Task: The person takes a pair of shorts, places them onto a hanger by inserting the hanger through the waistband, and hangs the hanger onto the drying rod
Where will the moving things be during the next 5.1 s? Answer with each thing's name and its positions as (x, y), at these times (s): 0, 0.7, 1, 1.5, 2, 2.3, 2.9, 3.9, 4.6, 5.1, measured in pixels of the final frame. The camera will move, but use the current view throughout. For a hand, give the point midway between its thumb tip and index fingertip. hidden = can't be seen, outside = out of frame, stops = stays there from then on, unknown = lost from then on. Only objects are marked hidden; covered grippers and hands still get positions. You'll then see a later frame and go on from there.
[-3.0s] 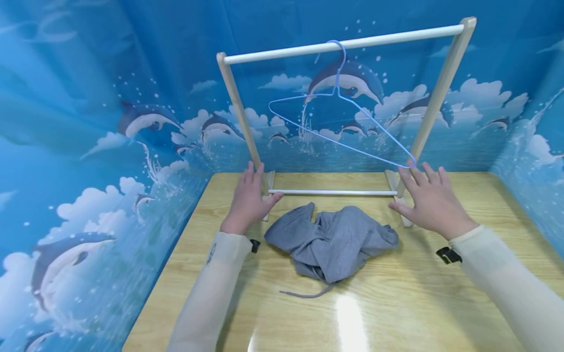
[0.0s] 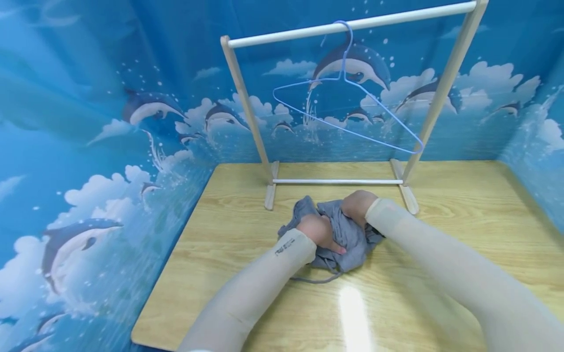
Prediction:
gray shorts: (342, 235) (343, 227) (350, 228) (351, 227) (349, 229) (350, 232) (343, 236) (335, 228) (321, 238) (338, 229)
left hand: (333, 235) (330, 232) (340, 219) (343, 222) (341, 234) (339, 231) (340, 242) (309, 206) (288, 238) (301, 225)
right hand: (360, 226) (360, 238) (354, 257) (352, 261) (356, 254) (353, 223) (351, 235) (370, 237) (358, 226) (320, 245)

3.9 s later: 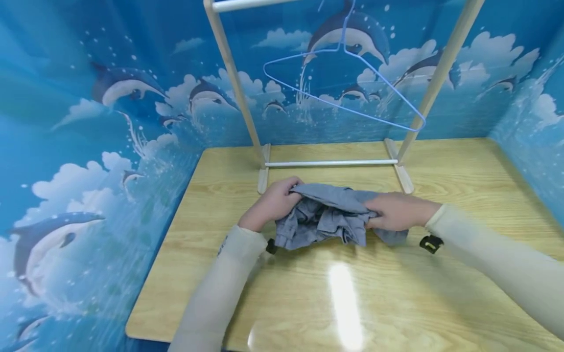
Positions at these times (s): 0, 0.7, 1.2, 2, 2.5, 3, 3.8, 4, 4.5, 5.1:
gray shorts: (333, 213) (318, 224) (337, 214) (342, 209) (354, 245) (332, 188) (336, 211) (330, 192) (332, 201) (318, 202)
left hand: (306, 192) (285, 225) (299, 212) (326, 219) (331, 244) (251, 123) unknown
right hand: (369, 221) (355, 210) (319, 232) (346, 180) (359, 229) (388, 139) (405, 216) (404, 186) (397, 186) (382, 184)

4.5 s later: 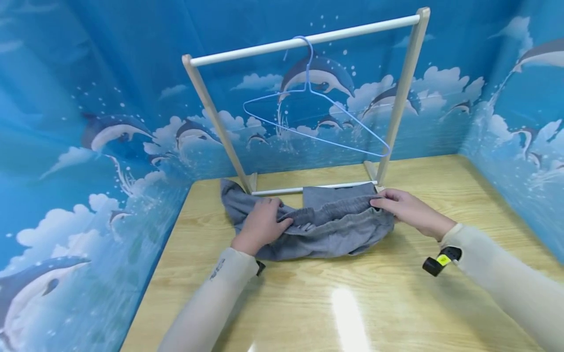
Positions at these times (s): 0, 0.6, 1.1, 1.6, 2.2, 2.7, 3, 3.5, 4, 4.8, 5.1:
gray shorts: (313, 223) (299, 225) (301, 223) (301, 221) (308, 223) (312, 225) (315, 226) (309, 225) (309, 226) stops
blue wire hanger: (309, 101) (309, 101) (309, 101) (309, 101) (305, 102) (285, 98) (279, 101) (246, 89) (289, 191) (280, 208) (288, 206)
left hand: (291, 217) (357, 219) (363, 215) (372, 161) (381, 159) (290, 158) (230, 172) (196, 179) (186, 223) (178, 238) (187, 238)
right hand: (372, 204) (357, 203) (365, 195) (371, 196) (371, 202) (368, 202) (367, 202) (368, 202) (370, 204) (371, 205) (366, 205)

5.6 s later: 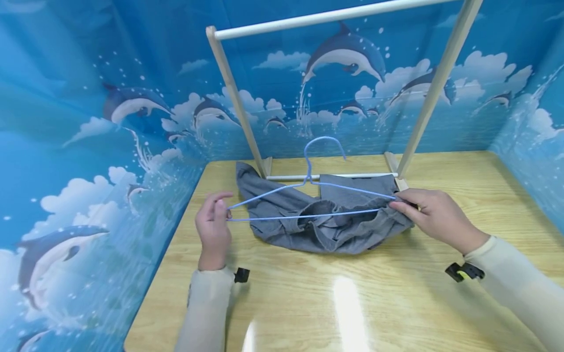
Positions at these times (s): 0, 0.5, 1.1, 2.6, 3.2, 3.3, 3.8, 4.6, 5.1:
gray shorts: (324, 215) (322, 216) (322, 216) (329, 209) (330, 207) (330, 207) (335, 205) stops
blue wire hanger: (309, 190) (309, 188) (337, 193) (383, 175) (387, 171) (388, 171) (389, 172) (387, 172) (383, 179)
left hand: (226, 202) (231, 216) (255, 218) (294, 211) (293, 211) (289, 208) (272, 195) (271, 194) (277, 191)
right hand: (391, 207) (390, 205) (379, 208) (383, 180) (396, 179) (398, 179) (401, 181) (395, 179) (388, 186)

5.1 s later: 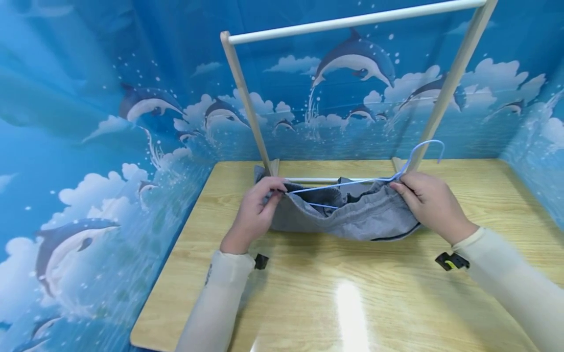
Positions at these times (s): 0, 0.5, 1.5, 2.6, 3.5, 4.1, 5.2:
gray shorts: (342, 209) (339, 211) (344, 215) (349, 224) stops
blue wire hanger: (390, 183) (386, 186) (388, 189) (362, 201) (353, 199) (349, 200) (348, 188)
left hand: (284, 191) (287, 183) (293, 198) (331, 205) (343, 197) (345, 209) (339, 187)
right hand: (395, 190) (390, 192) (392, 197) (363, 205) (346, 202) (347, 200) (358, 197)

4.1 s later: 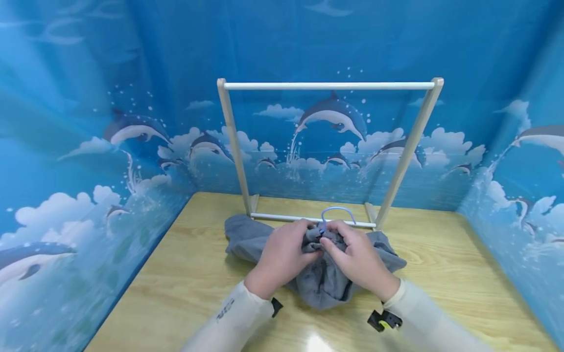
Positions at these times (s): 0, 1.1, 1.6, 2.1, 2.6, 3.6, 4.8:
gray shorts: (319, 262) (321, 260) (306, 222) (309, 228) (313, 243) (313, 241) (338, 193)
blue wire hanger: (323, 236) (324, 224) (332, 205) (320, 204) (307, 209) (314, 193) (336, 131)
left hand: (320, 244) (315, 222) (345, 261) (332, 247) (312, 244) (278, 200) (270, 182)
right hand: (322, 235) (332, 233) (341, 219) (327, 222) (324, 228) (374, 212) (396, 158)

